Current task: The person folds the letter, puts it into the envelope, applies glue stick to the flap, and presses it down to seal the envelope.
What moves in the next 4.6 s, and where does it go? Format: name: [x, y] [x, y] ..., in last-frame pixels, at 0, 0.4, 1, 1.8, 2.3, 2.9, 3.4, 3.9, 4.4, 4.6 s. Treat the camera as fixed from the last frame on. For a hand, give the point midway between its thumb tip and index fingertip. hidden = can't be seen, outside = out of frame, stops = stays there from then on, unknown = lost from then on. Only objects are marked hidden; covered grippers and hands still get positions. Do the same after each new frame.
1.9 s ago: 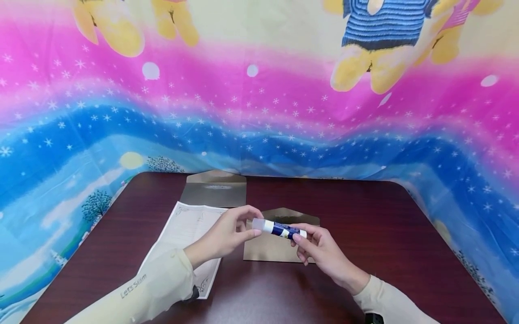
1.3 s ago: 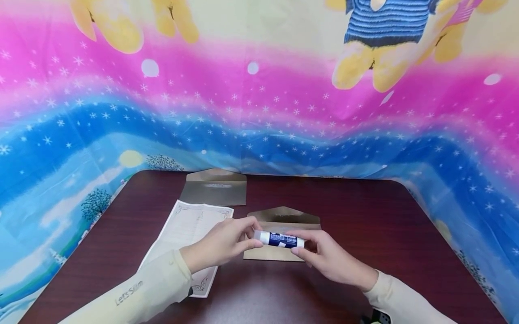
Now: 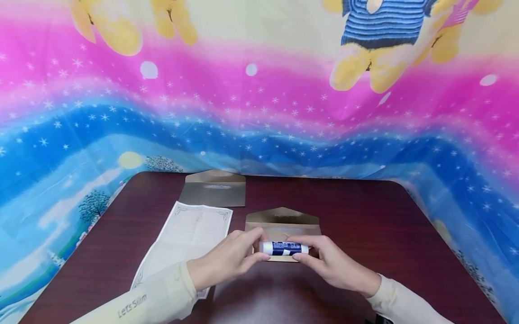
blue and white glue stick: [285, 248] [282, 252] [280, 254] [284, 253] [295, 248] [316, 236] [342, 224] [355, 222] [359, 225] [359, 226]
left hand: [270, 254] [268, 257] [268, 255] [279, 244] [279, 239] [276, 242] [276, 249] [276, 253] stops
right hand: [290, 251] [286, 254] [279, 258] [281, 257] [291, 249] [315, 238] [340, 224] [356, 221] [361, 226] [360, 228]

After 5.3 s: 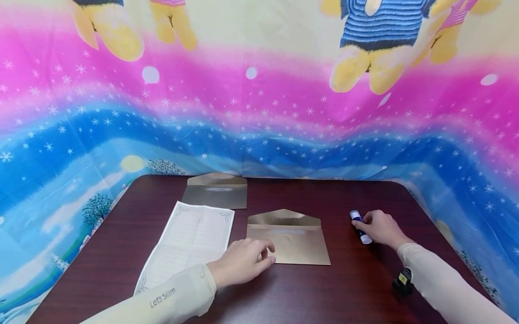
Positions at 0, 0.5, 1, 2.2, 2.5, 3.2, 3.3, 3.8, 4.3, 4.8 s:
left hand: [277, 257] [276, 239] [270, 224] [269, 230] [271, 235] [270, 243] [270, 243] [281, 241] [300, 248] [295, 250]
right hand: [362, 226] [357, 212] [333, 217] [307, 228] [305, 233] [303, 244] stops

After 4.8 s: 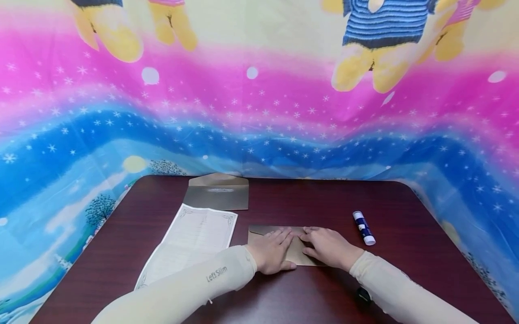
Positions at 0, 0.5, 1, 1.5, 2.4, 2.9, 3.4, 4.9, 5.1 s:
left hand: [297, 251] [282, 250] [267, 248] stops
right hand: [304, 245] [304, 245] [304, 245] [284, 244] [284, 249] [303, 248] [316, 248] [303, 275] [302, 278]

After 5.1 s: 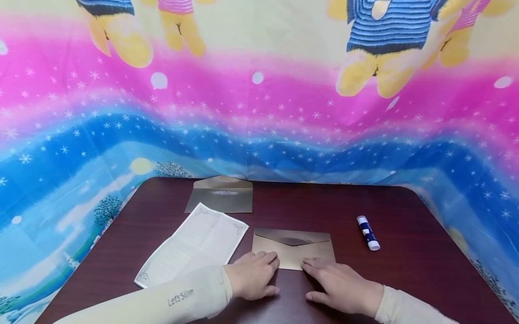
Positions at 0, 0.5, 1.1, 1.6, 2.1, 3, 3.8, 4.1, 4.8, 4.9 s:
gold envelope: [293, 249] [292, 239] [289, 218] [288, 207] [289, 202] stops
left hand: [282, 278] [281, 266] [284, 241] [284, 227] [284, 218] [284, 218] [281, 217] [279, 216] [261, 219] [258, 220]
right hand: [306, 281] [304, 266] [301, 239] [297, 227] [296, 220] [297, 222] [296, 219] [297, 219] [287, 228] [284, 231]

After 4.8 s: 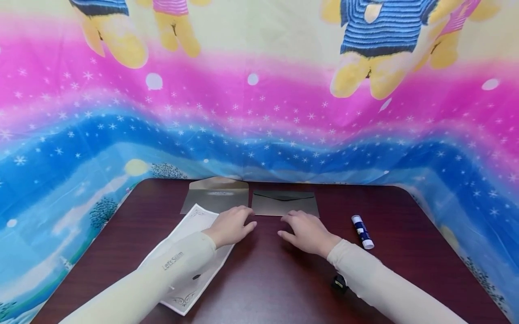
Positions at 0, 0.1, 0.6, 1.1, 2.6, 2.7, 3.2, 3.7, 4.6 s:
white letter paper with ornate border: [203, 264] [203, 264] [203, 264] [196, 256] [219, 264] [222, 261] [237, 244] [256, 239] [273, 237]
left hand: [257, 219] [254, 220] [228, 226] [195, 234] [208, 243] [211, 240] [216, 227] [233, 224] [245, 229]
right hand: [282, 228] [280, 230] [265, 249] [259, 271] [278, 255] [280, 252] [283, 245] [287, 235] [301, 230]

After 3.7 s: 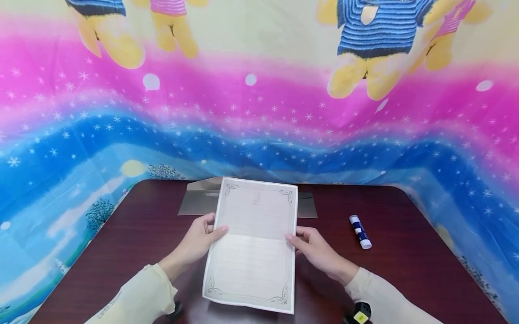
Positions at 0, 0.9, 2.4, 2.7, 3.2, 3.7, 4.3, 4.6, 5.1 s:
white letter paper with ornate border: [255, 239] [271, 237] [279, 271] [282, 275] [268, 278] [260, 254] [268, 244] [277, 246] [280, 241]
left hand: [231, 225] [243, 230] [241, 247] [252, 250] [264, 268] [254, 244] [259, 238] [264, 241] [260, 243]
right hand: [285, 235] [299, 231] [306, 235] [299, 236] [279, 231] [299, 217] [284, 243] [290, 243] [297, 242]

